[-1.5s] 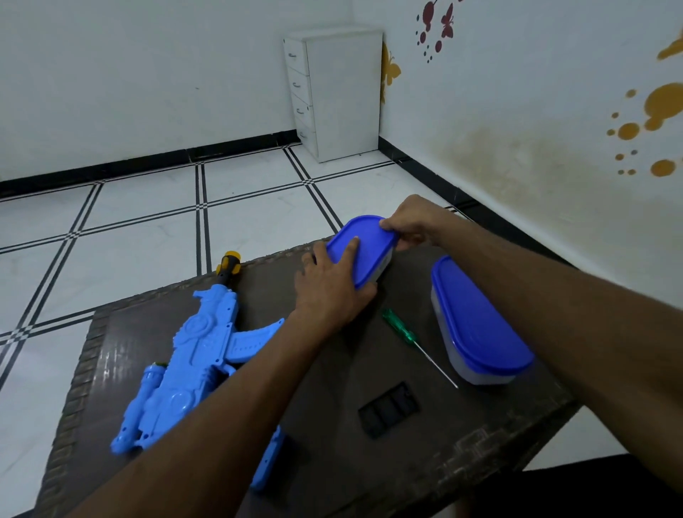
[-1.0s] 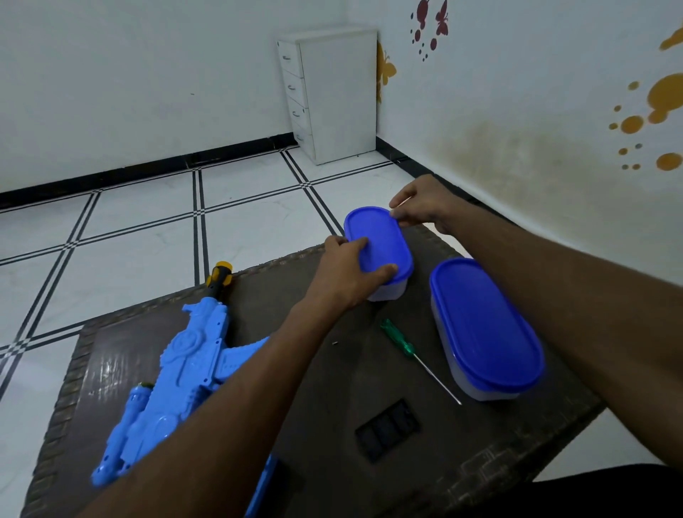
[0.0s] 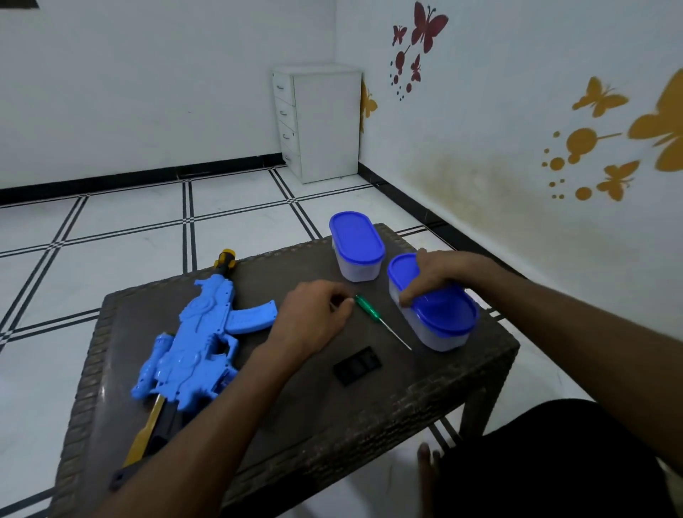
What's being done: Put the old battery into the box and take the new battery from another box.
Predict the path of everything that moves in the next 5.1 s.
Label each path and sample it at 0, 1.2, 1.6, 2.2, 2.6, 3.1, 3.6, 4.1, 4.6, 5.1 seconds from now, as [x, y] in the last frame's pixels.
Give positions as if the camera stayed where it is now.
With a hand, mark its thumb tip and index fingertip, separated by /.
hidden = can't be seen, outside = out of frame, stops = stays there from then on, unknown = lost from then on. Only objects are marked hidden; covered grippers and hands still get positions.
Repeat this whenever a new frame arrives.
large clear plastic container: [433, 324] [438, 318] [431, 319] [426, 317] [435, 323] [435, 323] [439, 320] [435, 314] [436, 310] [438, 304]
large blue oval lid: [435, 298] [440, 284] [430, 287] [418, 287] [432, 292] [432, 292] [435, 283] [439, 279] [458, 261] [422, 194]
left hand: [351, 296]/[353, 294] [412, 304]/[417, 310] [420, 302]/[416, 310] [409, 308]/[404, 290] [425, 311]/[411, 286] [427, 312]/[400, 285] [431, 307]/[404, 281] [409, 309]/[412, 279] [415, 299]/[417, 275] [375, 249]/[394, 254]
right hand: [402, 303]/[421, 260] [443, 267]/[448, 251] [416, 273]/[421, 258] [404, 270]/[417, 252] [415, 278]/[430, 260] [417, 275]/[428, 255] [419, 269]/[435, 255] [432, 230]/[433, 248] [470, 220]/[465, 221] [439, 175]/[450, 164]

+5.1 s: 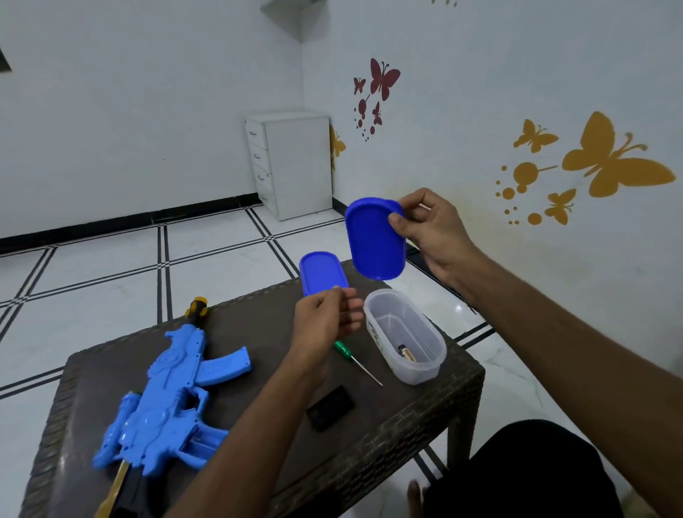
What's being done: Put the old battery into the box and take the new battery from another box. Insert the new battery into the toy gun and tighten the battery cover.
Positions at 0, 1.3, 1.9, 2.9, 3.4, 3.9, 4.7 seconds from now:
large blue oval lid: [376, 238] [324, 271] stops
AA battery: hidden hidden hidden [407, 356] [409, 357] [411, 357] [275, 374]
left hand: [338, 291]/[356, 295] [357, 328]/[361, 336] [384, 339]/[388, 348] [386, 348]/[386, 347] [394, 356]/[387, 348] [393, 355]/[387, 350] [231, 361]/[235, 356]
right hand: [390, 220]/[397, 211] [385, 296]/[374, 298] [408, 360]/[383, 343] [397, 352]/[391, 343] [401, 353]/[392, 352] [402, 351]/[394, 353] [275, 370]/[261, 364]

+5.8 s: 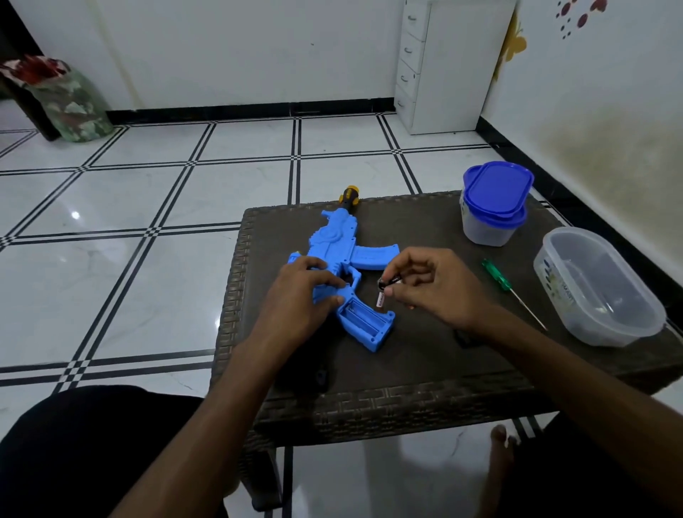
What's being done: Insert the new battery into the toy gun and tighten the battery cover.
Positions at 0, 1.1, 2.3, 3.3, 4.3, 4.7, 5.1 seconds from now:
AA battery: [382, 296] [407, 304] [368, 316] stops
AA battery: hidden [437, 293] [399, 301] hidden [391, 291] [363, 321] [361, 321]
right hand: [387, 293]/[386, 281] [414, 310]/[416, 295] [375, 324]/[373, 307] [373, 314]/[381, 308] [391, 302]/[382, 267] [363, 324]/[358, 316] [372, 320]/[353, 312]

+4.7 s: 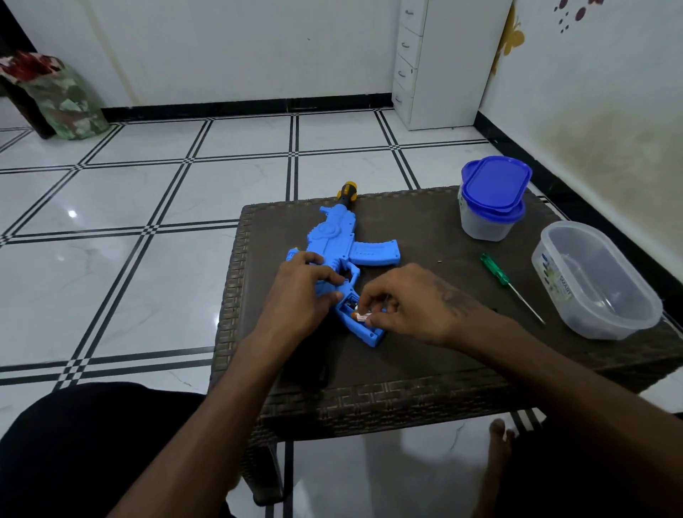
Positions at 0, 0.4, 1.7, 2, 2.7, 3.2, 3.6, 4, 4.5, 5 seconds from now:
AA battery: [362, 316] [360, 316] hidden [378, 314] stops
AA battery: hidden hidden hidden hidden hidden [469, 276] [390, 304] [373, 304] [357, 309] [358, 319]
left hand: [340, 293]/[342, 275] [340, 295]/[342, 276] [440, 269]/[444, 265] [564, 301]/[583, 263] [550, 306]/[554, 264] [358, 271]/[363, 258] [327, 300]/[329, 265] stops
right hand: [362, 319]/[357, 311] [371, 315]/[352, 308] [558, 250]/[554, 247] [585, 286]/[578, 275] [588, 281]/[583, 276] [465, 267]/[449, 257] [390, 311]/[382, 299] [376, 306]/[368, 290] [354, 306]/[355, 292] [347, 308]/[340, 309]

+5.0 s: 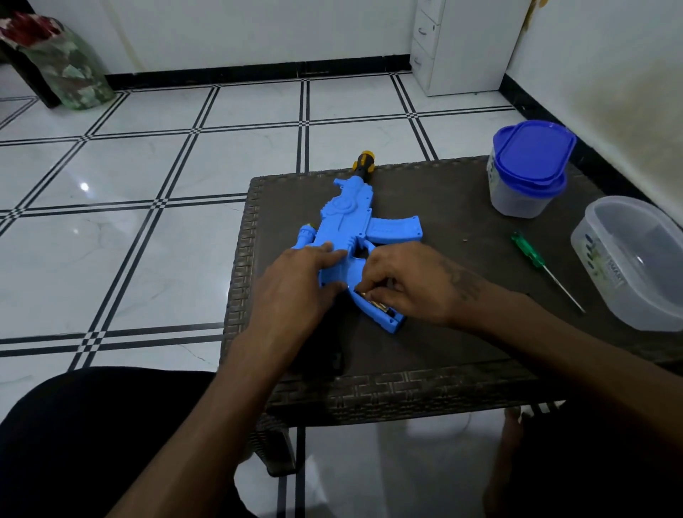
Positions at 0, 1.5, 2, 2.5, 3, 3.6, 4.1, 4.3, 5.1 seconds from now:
AA battery: [377, 303] [397, 308] [397, 308] [397, 308] [397, 308] hidden hidden hidden hidden
black battery cover: hidden [500, 304] [497, 291] [498, 312] [468, 285] [409, 300] [413, 306] [408, 304] [400, 299]
left hand: [343, 281]/[345, 241] [370, 296]/[353, 250] [381, 294]/[375, 259] [384, 299]/[373, 262] [383, 300]/[374, 263] [375, 299]/[372, 262] stops
right hand: [365, 291]/[357, 292] [485, 312]/[473, 279] [489, 286]/[482, 269] [483, 332]/[473, 269] [466, 303]/[461, 278] [412, 314]/[401, 291] [420, 324]/[405, 295] [414, 330]/[401, 293] [429, 316]/[399, 295]

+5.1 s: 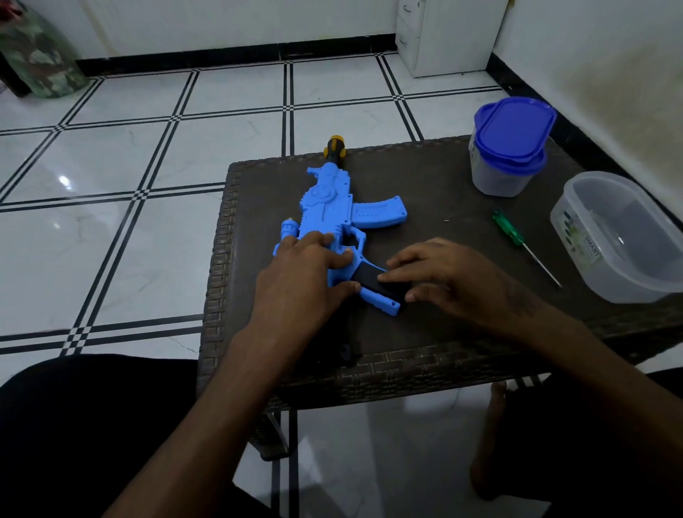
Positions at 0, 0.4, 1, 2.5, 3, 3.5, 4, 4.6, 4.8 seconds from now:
left hand: [357, 282]/[352, 246] [356, 281]/[352, 243] [357, 282]/[352, 248] [355, 281]/[351, 245] [354, 280]/[350, 249] [360, 281]/[351, 250] [372, 281]/[350, 251] stops
right hand: [409, 296]/[379, 276] [420, 288]/[386, 279] [417, 285]/[393, 282] [409, 289]/[381, 286] [409, 288]/[384, 284] [413, 290]/[385, 283] [391, 296]/[385, 272] [393, 303]/[395, 263] [393, 303]/[393, 258]

